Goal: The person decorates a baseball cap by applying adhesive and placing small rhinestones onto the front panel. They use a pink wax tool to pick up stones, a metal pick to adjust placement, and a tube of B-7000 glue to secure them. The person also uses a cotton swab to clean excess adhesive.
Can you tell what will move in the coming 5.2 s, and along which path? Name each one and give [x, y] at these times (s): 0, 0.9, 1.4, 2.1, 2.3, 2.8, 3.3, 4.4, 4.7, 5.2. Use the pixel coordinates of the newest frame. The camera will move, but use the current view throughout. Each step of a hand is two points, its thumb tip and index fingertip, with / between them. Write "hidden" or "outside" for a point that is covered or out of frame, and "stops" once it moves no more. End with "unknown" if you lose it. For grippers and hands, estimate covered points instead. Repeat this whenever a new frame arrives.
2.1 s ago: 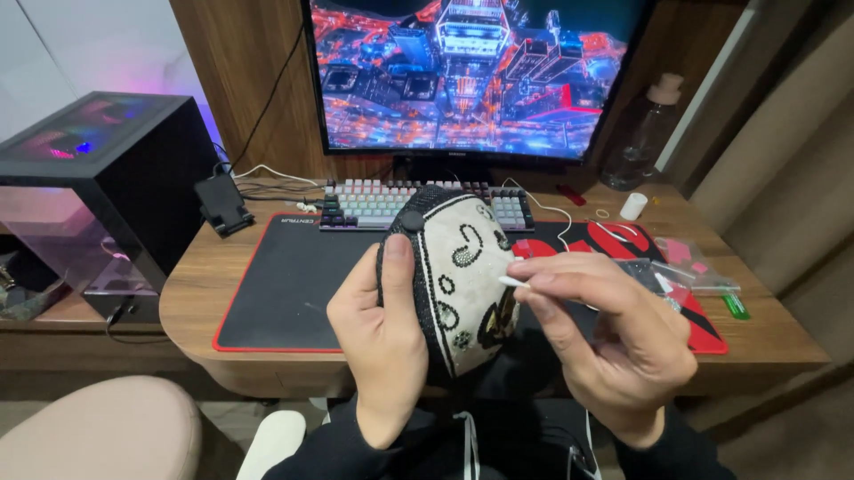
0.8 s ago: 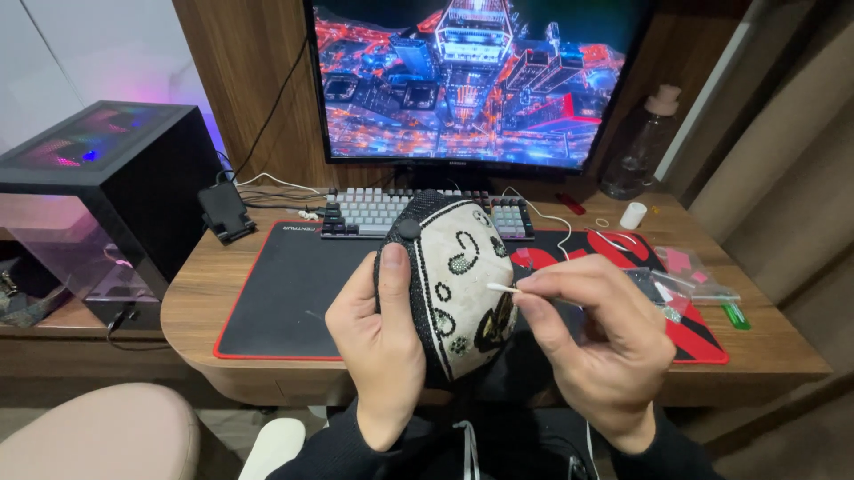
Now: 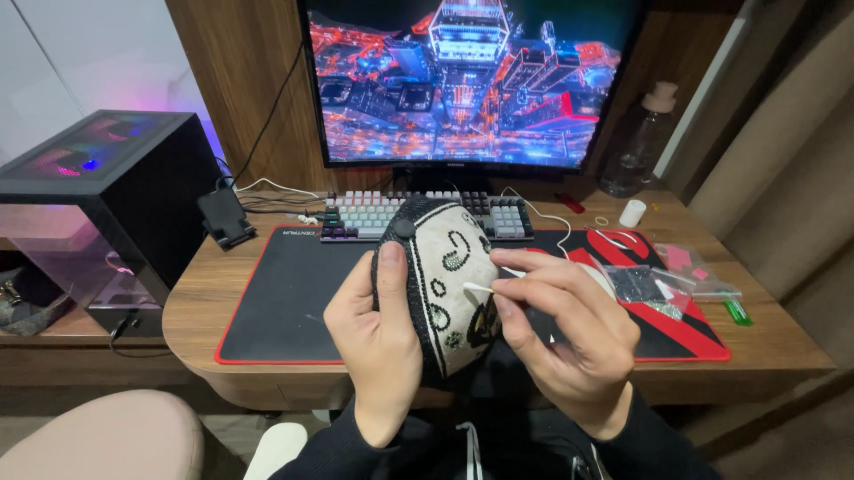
cotton swab: [494, 291] [490, 290] [493, 284] [490, 292] [491, 291] [495, 285] [499, 282] [503, 277] stops
right hand: [500, 293]/[503, 289] [496, 293]/[501, 289] [499, 290]/[503, 285] [497, 294]/[501, 289] [496, 292]/[501, 290] [500, 290]/[506, 284] [508, 285]/[510, 286] [511, 280]/[513, 280] stops

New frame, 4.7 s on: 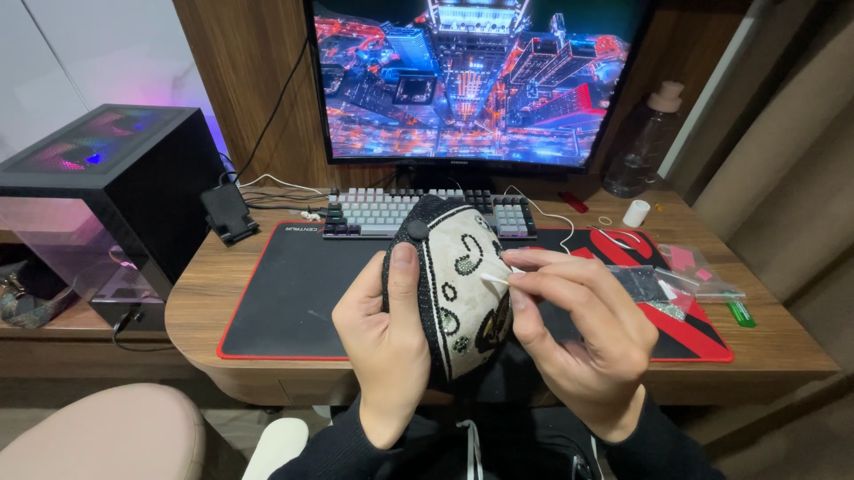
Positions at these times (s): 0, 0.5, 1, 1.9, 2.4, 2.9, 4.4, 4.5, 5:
black and cream baseball cap: [455, 292] [457, 292] [455, 290] [453, 289] [453, 289] [455, 290] [466, 299] [448, 290] [336, 247]
cotton swab: [507, 280] [511, 278] [515, 281] [517, 285] [516, 287] [512, 276] [588, 210] [562, 217] hidden
left hand: [402, 252]/[392, 314] [404, 251]/[394, 314] [400, 252]/[390, 314] [399, 249]/[389, 312] [399, 249]/[390, 311] [400, 248]/[390, 311] [391, 233]/[390, 290] [370, 221]/[390, 272] [208, 186]/[261, 230]
right hand: [517, 286]/[518, 283] [519, 282]/[520, 281] [525, 283]/[524, 283] [529, 279]/[528, 286] [529, 282]/[528, 291] [522, 280]/[524, 280] [589, 206]/[586, 209] [570, 210]/[572, 207] [539, 316]/[543, 317]

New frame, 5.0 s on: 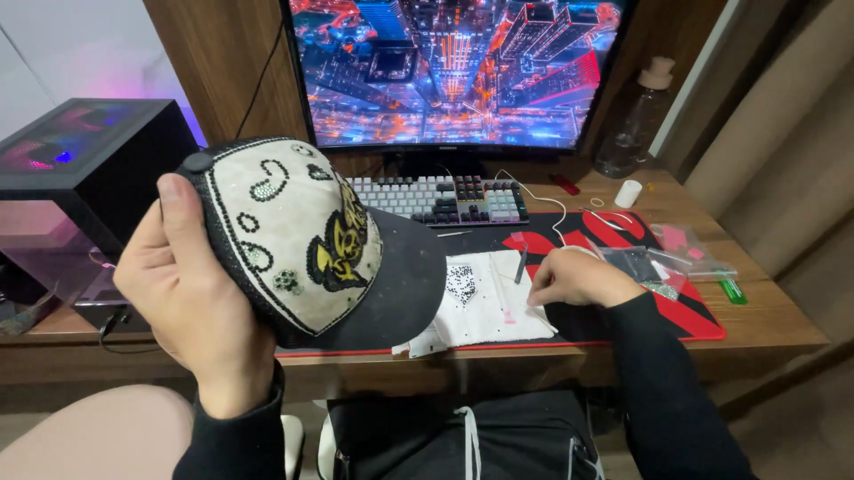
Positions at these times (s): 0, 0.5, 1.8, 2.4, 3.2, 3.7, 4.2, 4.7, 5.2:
black and cream baseball cap: [310, 243] [278, 240] [403, 313] [324, 283] [334, 281] stops
white wax pen with pink end: [502, 287] hidden [517, 237] [496, 240] [505, 240] [500, 242] stops
left hand: [164, 184]/[227, 228] [123, 180]/[171, 257] [347, 200]/[360, 234] [208, 173]/[248, 197] [233, 174]/[263, 221] [240, 174]/[269, 220] [240, 174]/[263, 225] [242, 173]/[272, 217] [243, 172]/[265, 228]
right hand: [529, 302]/[532, 302] [495, 273]/[497, 266] [489, 241]/[490, 246] [471, 258]/[471, 268] [477, 254]/[474, 263] [476, 255]/[475, 264] [472, 258]/[473, 270] stops

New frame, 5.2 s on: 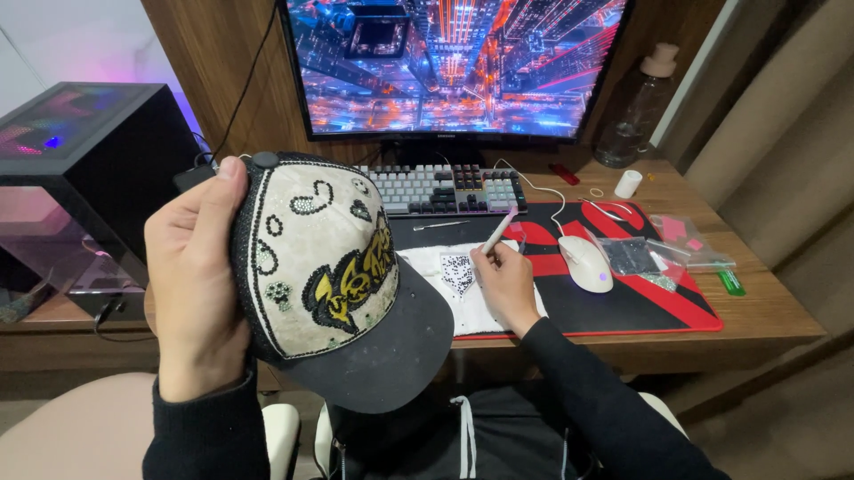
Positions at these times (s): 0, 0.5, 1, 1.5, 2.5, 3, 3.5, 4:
black and cream baseball cap: [336, 276] [337, 278] [339, 278] [339, 278] [362, 284] [364, 283] [362, 283] [356, 280]
white wax pen with pink end: [496, 233] [496, 234] [495, 234] [495, 233] [520, 221] [506, 222] [498, 229] [488, 235]
left hand: [233, 163]/[257, 222] [238, 165]/[272, 205] [242, 166]/[275, 207] [243, 166]/[273, 213] [280, 172]/[305, 216] [288, 173]/[317, 209] [282, 172]/[309, 208] [275, 169]/[295, 223]
right hand: [474, 249]/[474, 264] [473, 250]/[473, 263] [472, 248]/[472, 264] [471, 250]/[471, 264] [497, 221]/[493, 237] [484, 232]/[483, 247] [470, 246]/[470, 254] [464, 253]/[466, 263]

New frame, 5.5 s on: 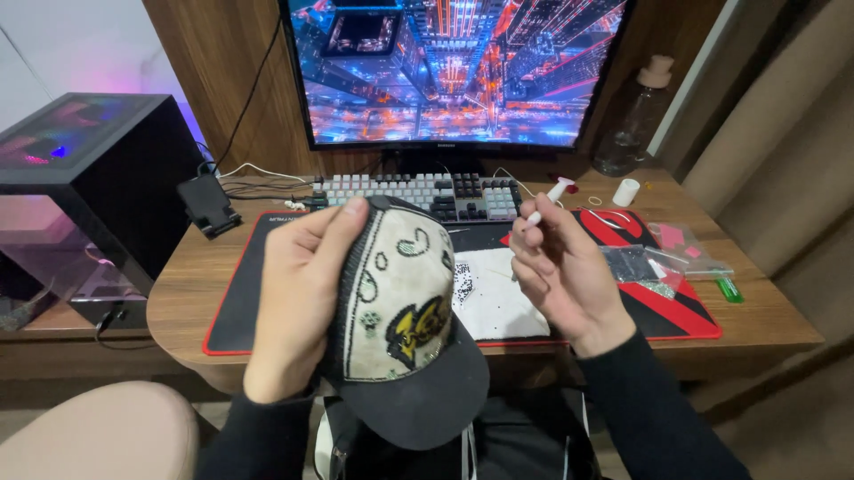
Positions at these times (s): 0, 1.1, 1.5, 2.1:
black and cream baseball cap: [403, 315] [470, 336] stops
white wax pen with pink end: [544, 204] [615, 275] [617, 263] [615, 266]
left hand: [359, 202]/[363, 254] [437, 232]/[420, 289] [434, 230]/[426, 286] [435, 230]/[417, 289]
right hand: [539, 199]/[529, 214] [510, 287]/[506, 292] [525, 269]/[519, 276] [517, 275]/[514, 282]

